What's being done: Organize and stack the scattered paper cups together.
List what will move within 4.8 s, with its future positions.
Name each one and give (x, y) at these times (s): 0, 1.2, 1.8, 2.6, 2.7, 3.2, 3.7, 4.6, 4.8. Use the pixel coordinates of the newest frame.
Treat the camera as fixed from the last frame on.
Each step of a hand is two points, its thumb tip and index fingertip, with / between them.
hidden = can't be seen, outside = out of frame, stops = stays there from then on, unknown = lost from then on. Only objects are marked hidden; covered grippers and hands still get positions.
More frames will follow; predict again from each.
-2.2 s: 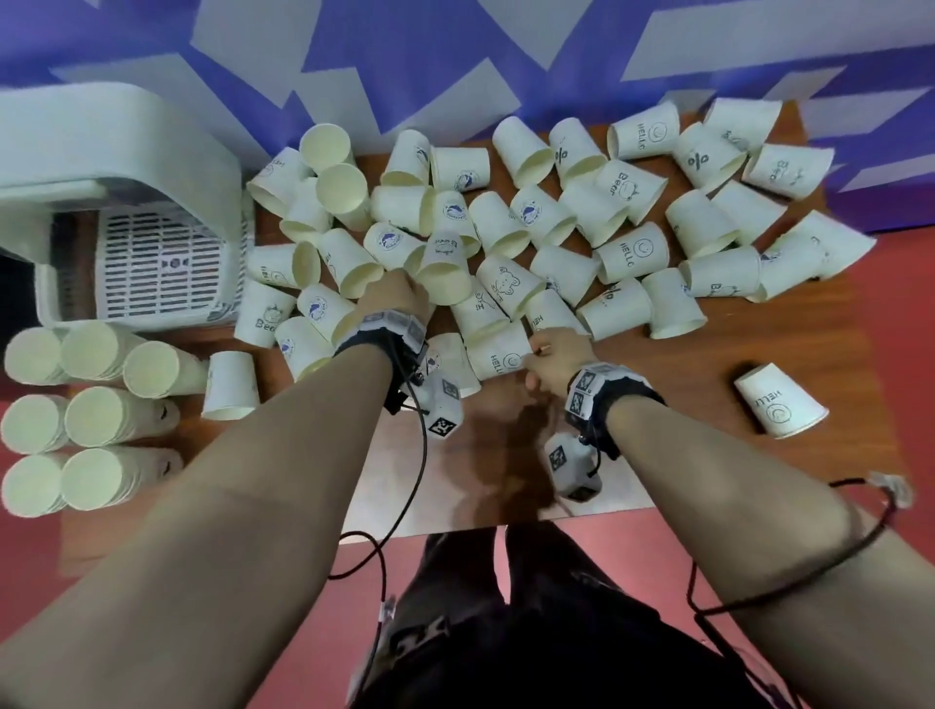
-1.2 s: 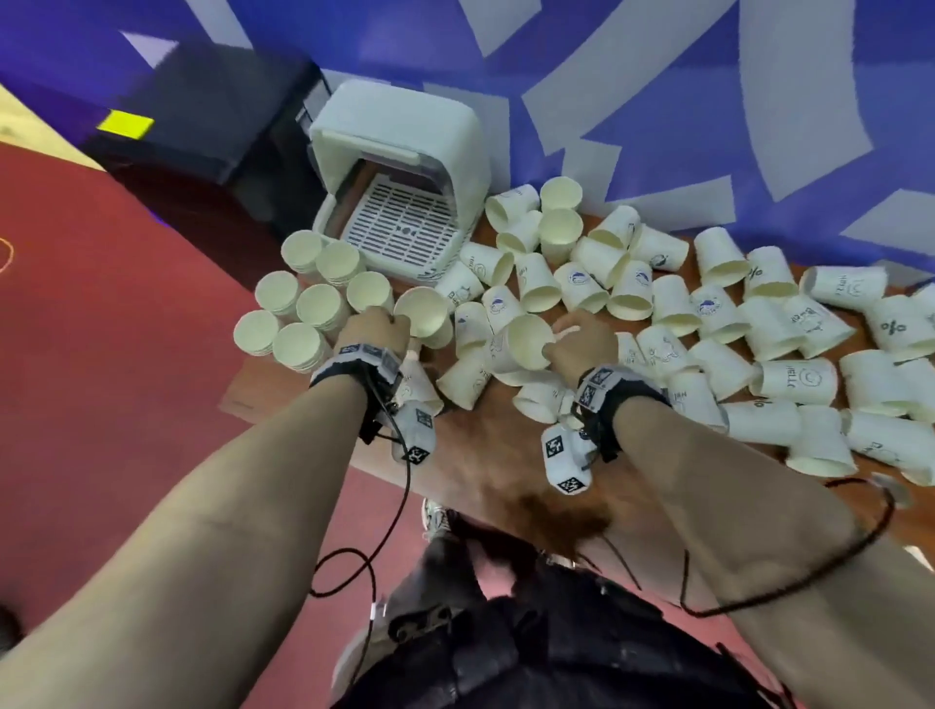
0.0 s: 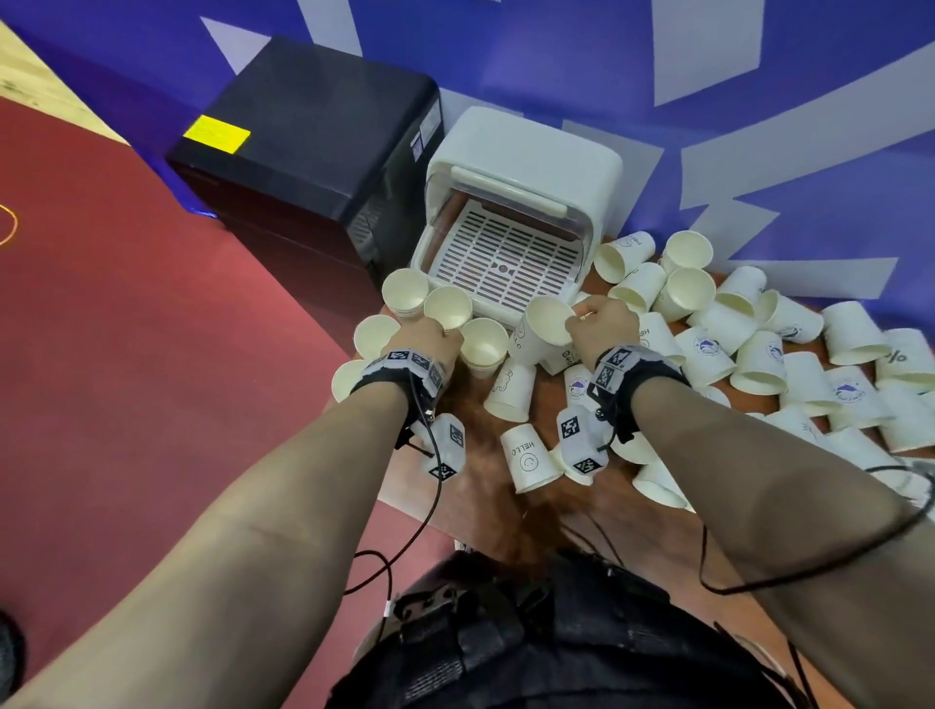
white paper cup: (834, 497) (834, 497) (834, 497) (834, 497) (836, 500) (861, 507) (682, 464) (461, 436) (463, 424)
white paper cup: (915, 529) (915, 529) (915, 529) (915, 529) (905, 526) outside (720, 459) (524, 401) (523, 390)
left hand: (452, 331)/(437, 356) (581, 380)/(563, 388) (722, 442)/(701, 450) (831, 526)/(794, 492) (824, 516)/(791, 494) (815, 485)/(813, 505) (646, 469)/(642, 498) (448, 453)/(448, 460) (448, 444)/(453, 452)
right hand: (574, 319)/(571, 312) (689, 446)/(683, 454) (876, 535)/(861, 544) outside/(932, 537) outside/(924, 537) outside (773, 459)/(762, 445) (553, 386)/(548, 383) (550, 372)/(548, 371)

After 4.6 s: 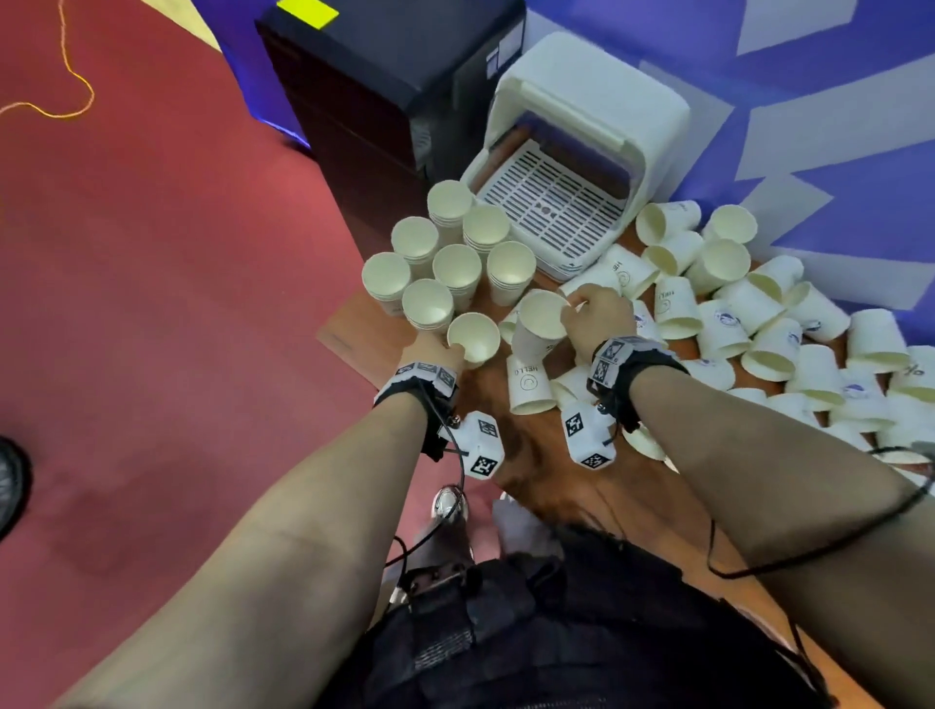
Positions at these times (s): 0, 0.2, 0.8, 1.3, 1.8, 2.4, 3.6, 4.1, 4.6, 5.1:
white paper cup: (472, 339) (475, 330) (475, 318) hidden hidden hidden hidden hidden hidden hidden
white paper cup: (538, 325) (539, 315) (522, 291) (477, 317) (477, 317) (477, 317) hidden hidden hidden hidden
white paper cup: (529, 384) (529, 384) (529, 384) (529, 384) (529, 384) (535, 378) (482, 299) (477, 323) (477, 323) hidden
white paper cup: (526, 321) (526, 321) (526, 321) (526, 321) (526, 321) (528, 319) (561, 320) (561, 313) (486, 286) (480, 317)
left hand: (456, 350)/(454, 359) (458, 345)/(460, 355) (466, 339)/(476, 352) (464, 364)/(468, 377) (532, 412)/(504, 388) (520, 392)/(508, 374) (446, 288)/(442, 300) (449, 299)/(442, 297) (445, 322)/(436, 340) (456, 313)/(459, 329)
right hand: (569, 307)/(565, 306) (569, 295)/(567, 296) (554, 278)/(552, 276) (523, 300)/(516, 307) (526, 336)/(529, 300) (535, 332)/(529, 300) (598, 303)/(596, 302) (597, 295)/(592, 295) (521, 280)/(518, 278) (544, 295)/(547, 299)

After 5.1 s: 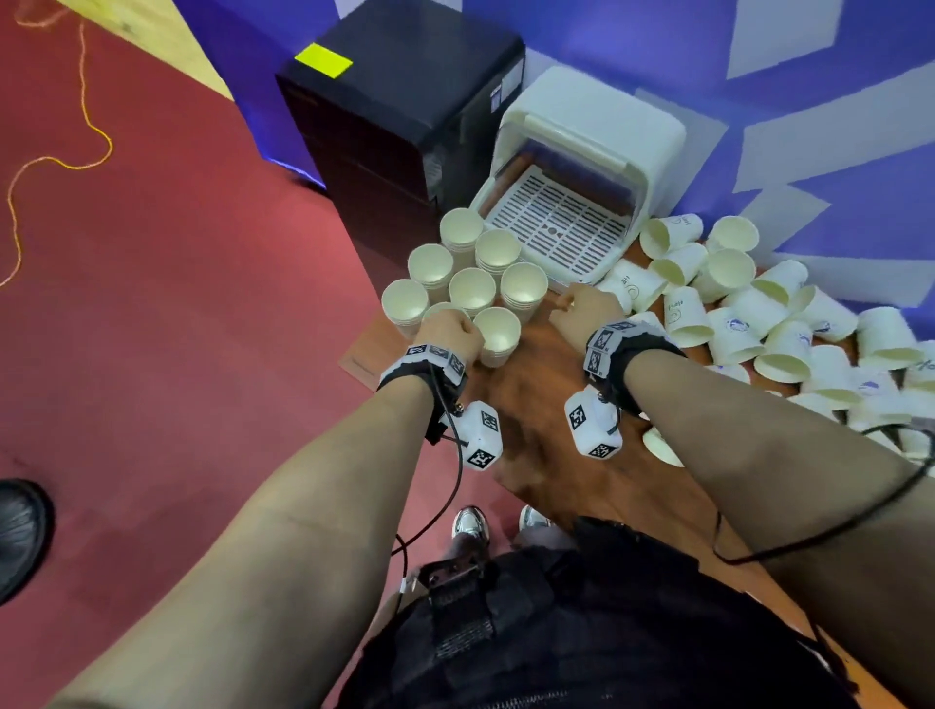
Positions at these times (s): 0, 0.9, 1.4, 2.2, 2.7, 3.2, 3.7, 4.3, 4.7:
white paper cup: hidden outside outside outside outside outside (864, 573) (568, 413) (529, 286)
white paper cup: hidden outside outside outside outside outside outside (621, 445) (574, 312)
left hand: (475, 333)/(479, 348) (839, 518)/(828, 532) outside/(931, 620) outside unknown
right hand: (560, 311)/(562, 315) outside outside outside outside outside outside (659, 426)/(664, 448) (614, 287)/(621, 309)

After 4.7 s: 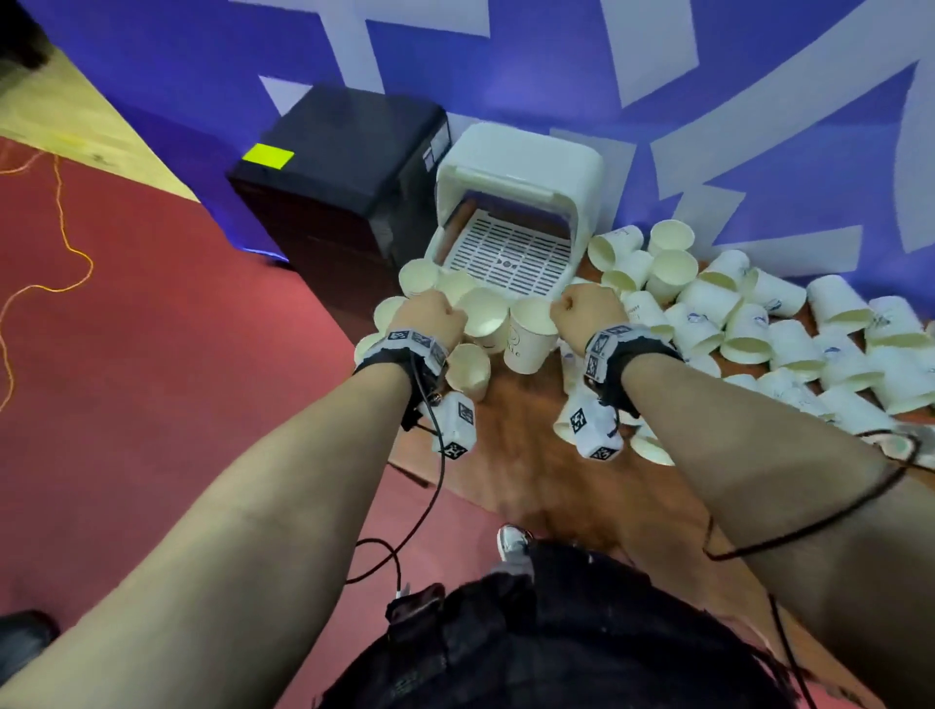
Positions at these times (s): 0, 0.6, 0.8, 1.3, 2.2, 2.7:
white paper cup: (484, 317) (401, 249) (400, 250) (408, 267) hidden hidden
white paper cup: (530, 333) (470, 267) (462, 268) (446, 282) hidden hidden
left hand: (453, 315)/(445, 328) (380, 256)/(381, 267) (380, 258)/(380, 267) (391, 267)/(392, 278) (722, 436)/(704, 441) (900, 522)/(869, 518)
right hand: (562, 304)/(572, 322) (503, 254)/(500, 270) (495, 258)/(489, 271) (498, 266)/(494, 280) (872, 568)/(849, 573) outside

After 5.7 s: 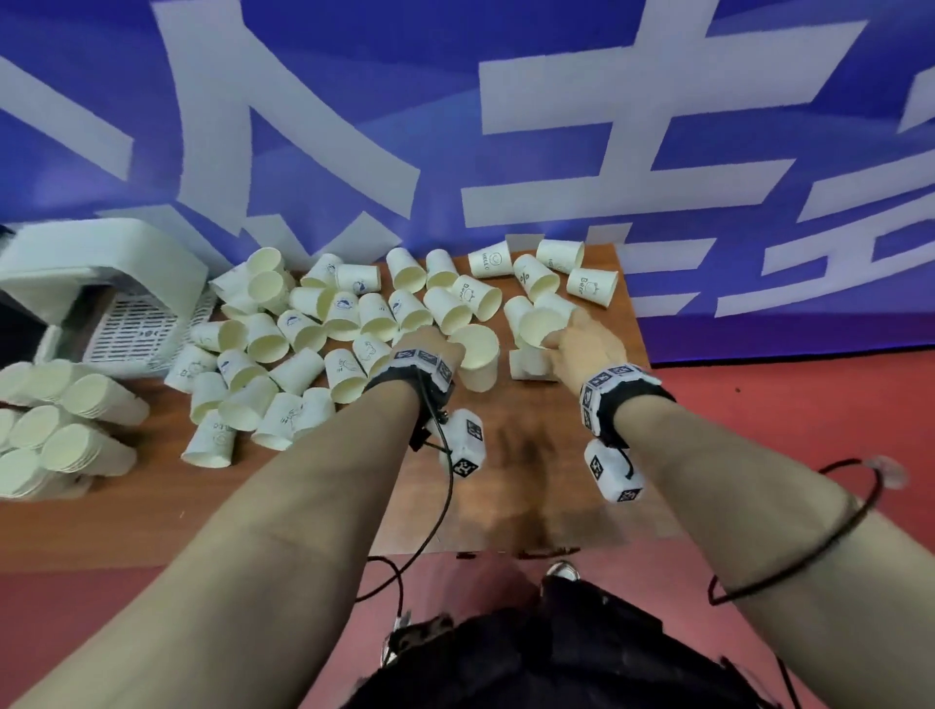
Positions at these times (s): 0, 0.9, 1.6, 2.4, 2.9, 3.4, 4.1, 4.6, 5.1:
white paper cup: (475, 357) (71, 446) outside outside outside hidden hidden hidden hidden
white paper cup: (539, 330) (109, 419) (11, 392) (24, 427) (24, 427) hidden hidden hidden hidden
left hand: (460, 347)/(453, 351) (22, 449)/(22, 463) outside outside outside (22, 389)/(28, 395) (206, 426)/(208, 430) (332, 409)/(322, 420) (451, 348)/(445, 353)
right hand: (556, 347)/(552, 340) (115, 409)/(118, 416) (21, 394)/(22, 391) (23, 411)/(38, 419) (12, 437)/(50, 410) (73, 387)/(94, 393) (281, 431)/(290, 442) (430, 437)/(432, 451) (549, 402)/(550, 411)

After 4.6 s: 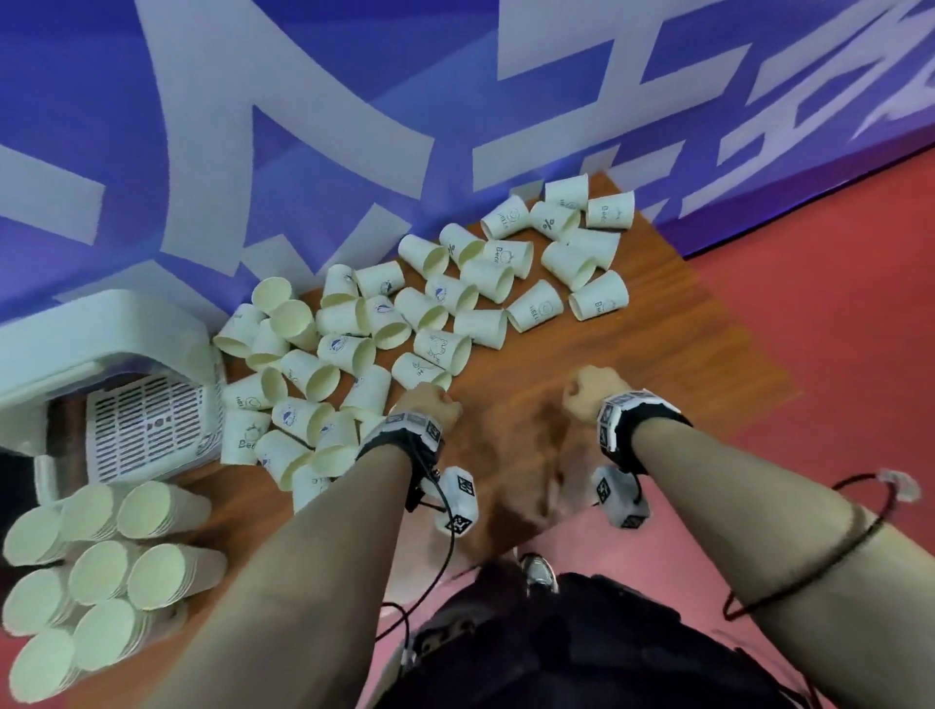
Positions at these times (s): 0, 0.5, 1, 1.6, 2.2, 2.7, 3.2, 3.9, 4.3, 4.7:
white paper cup: (593, 246) (593, 246) (593, 246) (608, 236) (624, 219) (514, 338) (364, 489) (96, 607) outside outside
white paper cup: (611, 211) (611, 211) (611, 211) (608, 207) (652, 182) (552, 302) (410, 449) (158, 546) (75, 601) (83, 611)
left hand: (461, 405)/(456, 419) (538, 305)/(527, 315) (610, 234)/(591, 246) (621, 233)/(596, 220) (605, 208)/(597, 209) (503, 342)/(492, 350) (331, 505)/(318, 508) (34, 654)/(42, 657) outside outside
right hand: (572, 392)/(577, 405) (654, 320)/(654, 329) (693, 224)/(687, 233) (624, 211)/(621, 215) (673, 165)/(674, 179) (576, 283)/(559, 274) (417, 420)/(413, 418) (157, 511)/(155, 513) (74, 570)/(75, 570) (93, 590)/(85, 596)

